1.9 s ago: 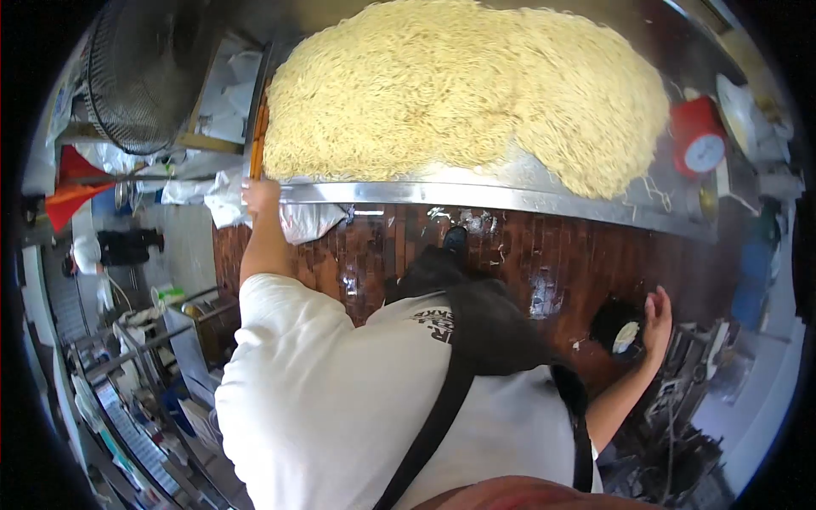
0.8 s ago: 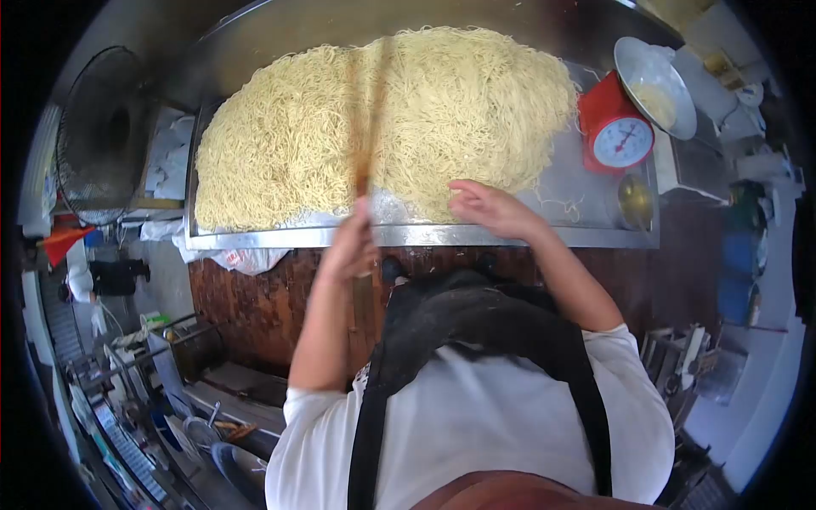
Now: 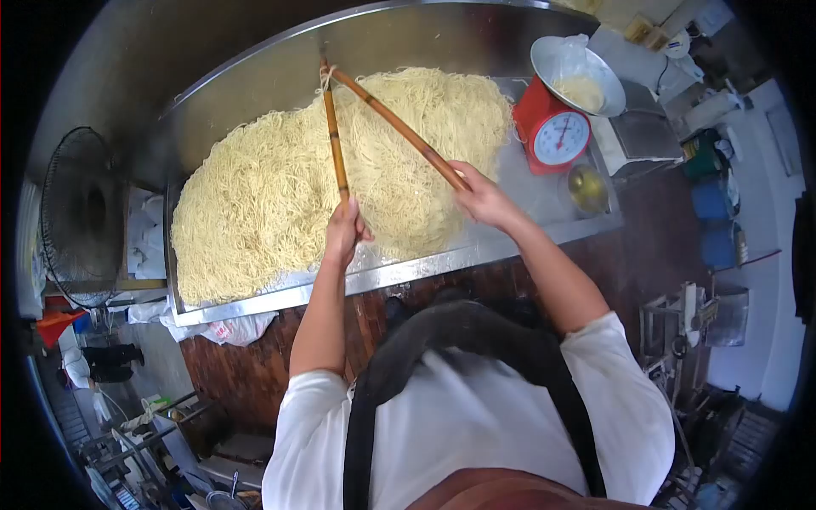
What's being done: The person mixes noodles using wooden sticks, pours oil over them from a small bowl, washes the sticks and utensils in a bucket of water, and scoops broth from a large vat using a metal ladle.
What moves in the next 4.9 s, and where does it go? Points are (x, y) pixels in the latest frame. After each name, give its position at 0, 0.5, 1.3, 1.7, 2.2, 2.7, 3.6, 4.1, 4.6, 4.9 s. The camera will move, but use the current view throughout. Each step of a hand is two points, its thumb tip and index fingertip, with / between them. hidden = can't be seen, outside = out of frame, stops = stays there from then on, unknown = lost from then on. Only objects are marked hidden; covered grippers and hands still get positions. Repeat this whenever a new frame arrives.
yellow-brown wooden stick: (337, 150) (337, 155) (469, 143) (444, 187) (476, 169) (438, 149) (357, 169) (315, 213) (306, 185) (272, 264)
reddish-brown wooden stick: (403, 130) (515, 118) (522, 123) (595, 192) (605, 156) (482, 133) (596, 116) (412, 126) (343, 155) (435, 151)
large pile of yellow noodles: (342, 178) (342, 178) (390, 150) (437, 143) (414, 156) (403, 155) (368, 166) (330, 177) (310, 190) (297, 198)
left hand: (355, 198)/(360, 210) (315, 229)/(304, 220) (469, 171)/(457, 154) (380, 245)/(378, 215) (456, 201)/(453, 181) (435, 182)/(423, 167) (357, 213)/(350, 192) (316, 271)/(309, 248) (337, 213)/(325, 204) (283, 327)/(275, 307)
right hand: (450, 191)/(447, 167) (571, 184)/(567, 163) (516, 145)/(518, 149) (609, 227)/(611, 214) (659, 231)/(659, 210) (490, 159)/(491, 156) (657, 198)/(657, 176) (433, 141)/(432, 134) (360, 180)/(367, 172) (500, 177)/(498, 162)

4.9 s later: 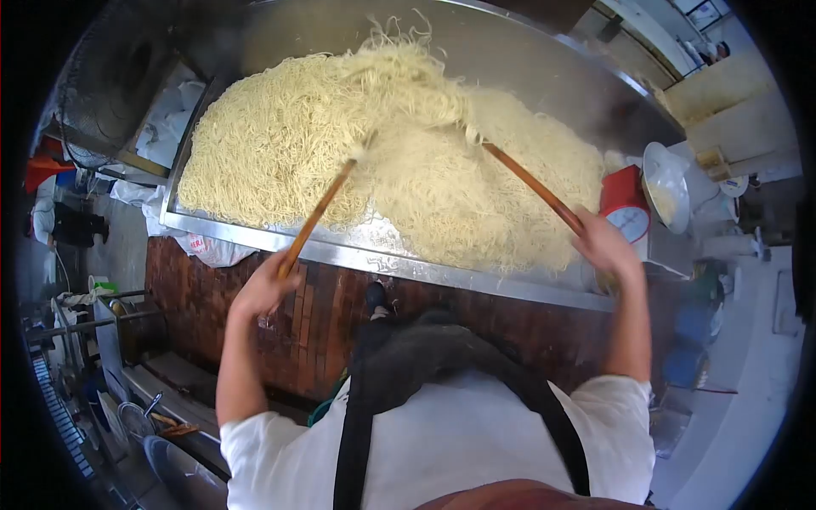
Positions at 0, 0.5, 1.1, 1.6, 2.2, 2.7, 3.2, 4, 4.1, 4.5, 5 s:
yellow-brown wooden stick: (319, 212) (396, 224) (329, 158) (391, 225) (445, 231) (407, 244) stops
reddish-brown wooden stick: (534, 186) (475, 218) (408, 166) (503, 230) (562, 245) (557, 271) stops
small metal oil bowl: (611, 270) (611, 270) (611, 270) (611, 270) (611, 270) (611, 270) (604, 267) (415, 209) (386, 202) (386, 142) (469, 122)
small metal ladle: hidden hidden hidden hidden hidden (609, 278) (616, 277) (446, 217) (421, 204) (414, 136) (508, 118)
large pile of yellow noodles: (389, 159) (379, 161) (360, 172) (396, 166) (454, 179) (399, 152) stops
left hand: (298, 282)/(294, 256) (398, 262)/(398, 241) (343, 186)/(342, 175) (364, 259)/(371, 237) (431, 249)/(442, 222) (562, 275)/(556, 257) (594, 275)/(590, 272) (403, 225)/(407, 220) (378, 213)/(384, 212) (378, 150)/(383, 151) (467, 123)/(462, 126)
right hand: (577, 238)/(579, 223) (475, 248)/(482, 242) (403, 198)/(414, 197) (513, 269)/(515, 260) (559, 273)/(557, 271) (607, 285)/(598, 286) (609, 286)/(606, 286) (477, 197)/(473, 205) (451, 179)/(445, 189) (444, 131)/(443, 133) (545, 120)/(531, 123)

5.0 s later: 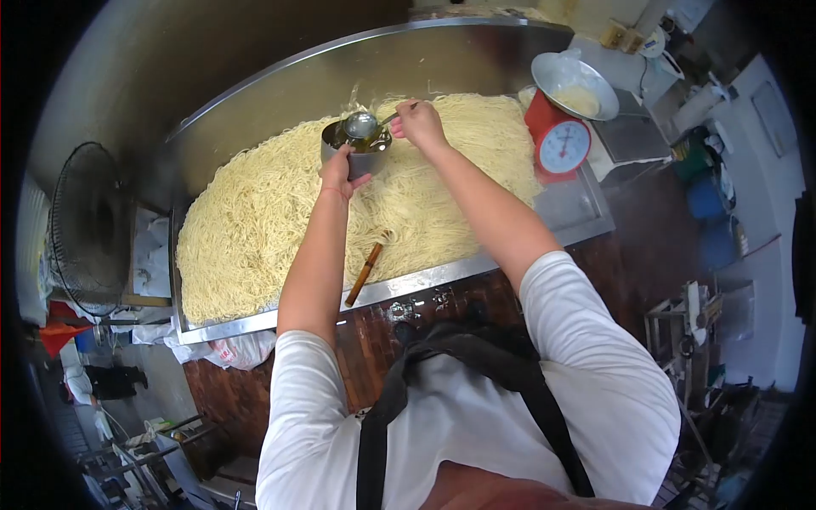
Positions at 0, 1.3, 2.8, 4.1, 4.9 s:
yellow-brown wooden stick: (365, 272) (365, 272) (365, 272) (365, 272) (345, 246)
small metal oil bowl: (356, 145) (464, 166) (384, 156) (577, 194) (577, 194)
small metal ladle: (375, 124) (483, 165) (407, 160) (581, 198) (581, 198)
left hand: (353, 148)/(355, 152) (460, 169)/(460, 166) (387, 175)/(352, 167) (553, 202)/(541, 204) (341, 271)/(337, 259)
right hand: (403, 105)/(395, 115) (504, 157)/(502, 160) (426, 172)/(424, 167) (595, 214)/(593, 211) (513, 242)/(518, 248)

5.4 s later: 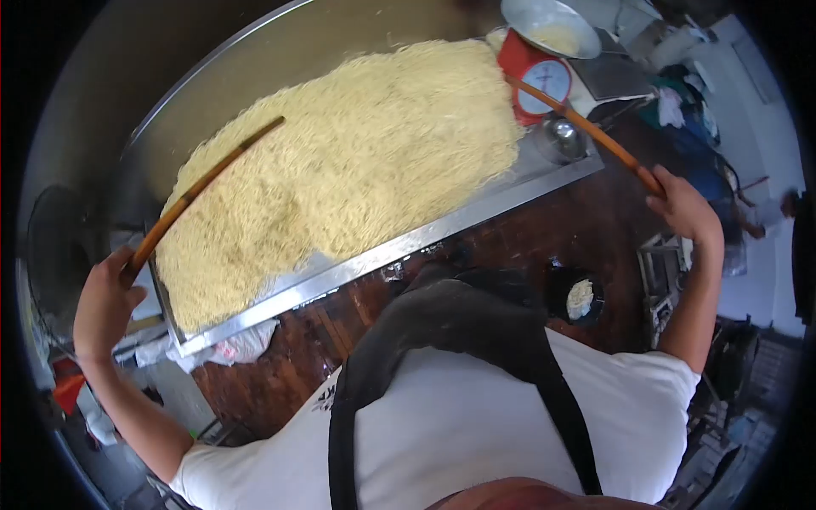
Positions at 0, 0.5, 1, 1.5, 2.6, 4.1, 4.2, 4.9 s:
yellow-brown wooden stick: (195, 191) (405, 112) (428, 125) (345, 178) (329, 219) (444, 197) (414, 208) (322, 201)
reddish-brown wooden stick: (589, 127) (498, 92) (491, 126) (557, 139) (559, 169) (545, 172) (554, 178) (497, 79)
large pile of yellow noodles: (334, 168) (350, 147) (347, 147) (362, 133) (351, 148) (341, 161) (342, 163) (331, 169)
left hand: (137, 293)/(134, 261) (380, 146)/(379, 145) (432, 149)/(422, 139) (315, 265)/(307, 242) (299, 308)/(290, 284) (424, 226)/(429, 204) (394, 246)/(400, 213) (310, 257)/(306, 224)
right hand: (653, 205)/(657, 186) (517, 120)/(518, 115) (501, 155)/(503, 151) (603, 199)/(599, 183) (610, 229)/(604, 206) (546, 200)/(549, 200) (555, 203)/(559, 202) (598, 134)/(587, 108)

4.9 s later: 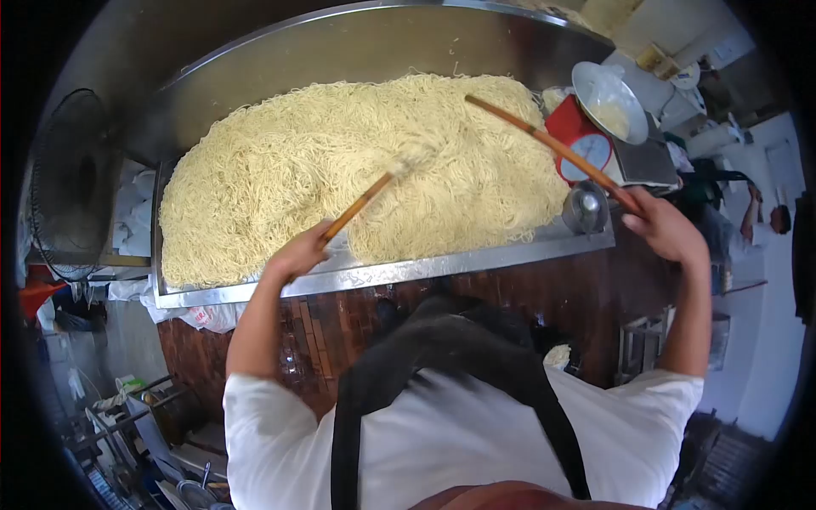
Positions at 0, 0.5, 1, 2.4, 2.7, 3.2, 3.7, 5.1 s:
yellow-brown wooden stick: (357, 207) (373, 180) (373, 181) (275, 258) (333, 265) (326, 241) (262, 290) (223, 299)
reddish-brown wooden stick: (557, 147) (468, 151) (525, 142) (477, 161) (437, 217) (350, 235) (453, 204) (454, 244)
large pile of yellow noodles: (367, 176) (379, 164) (361, 160) (333, 172) (329, 177) (316, 181) (323, 183) (358, 175)
left hand: (328, 257)/(332, 223) (381, 210)/(370, 193) (367, 223)/(358, 196) (272, 319)/(268, 298) (332, 309)/(328, 291) (341, 257)/(339, 246) (252, 351)/(250, 327) (213, 368)/(210, 338)
right hand: (630, 224)/(627, 197) (482, 185)/(484, 179) (544, 190)/(542, 167) (542, 221)/(542, 205) (472, 256)/(468, 239) (358, 263)/(362, 253) (531, 258)/(530, 242) (491, 295)/(486, 267)

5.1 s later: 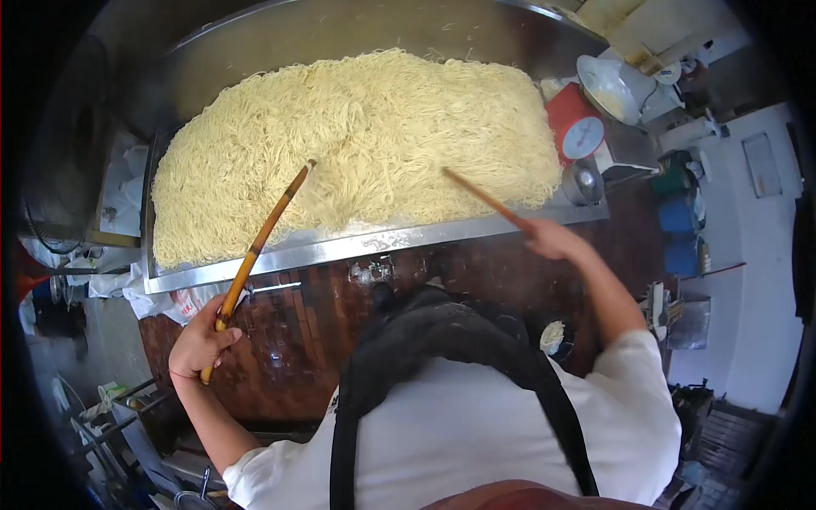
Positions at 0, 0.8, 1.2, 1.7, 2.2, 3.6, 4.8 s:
yellow-brown wooden stick: (255, 251) (277, 124) (431, 141) (489, 113) (433, 171) (498, 172) (365, 212)
reddish-brown wooden stick: (488, 200) (573, 124) (492, 123) (549, 100) (541, 170) (571, 177) (496, 192)
large pile of yellow noodles: (357, 150) (357, 150) (375, 152) (400, 137) (392, 143) (423, 140) (396, 145)
left hand: (240, 335)/(234, 300) (156, 197)/(188, 145) (435, 168)/(424, 152) (505, 132)/(493, 118) (425, 209)/(415, 184) (503, 195)/(492, 177) (350, 268)/(343, 246)
right hand: (526, 245)/(518, 221) (627, 163)/(623, 146) (497, 141)/(494, 139) (550, 133)/(551, 132) (552, 206)/(550, 196) (572, 206)/(570, 196) (530, 237)/(519, 212)

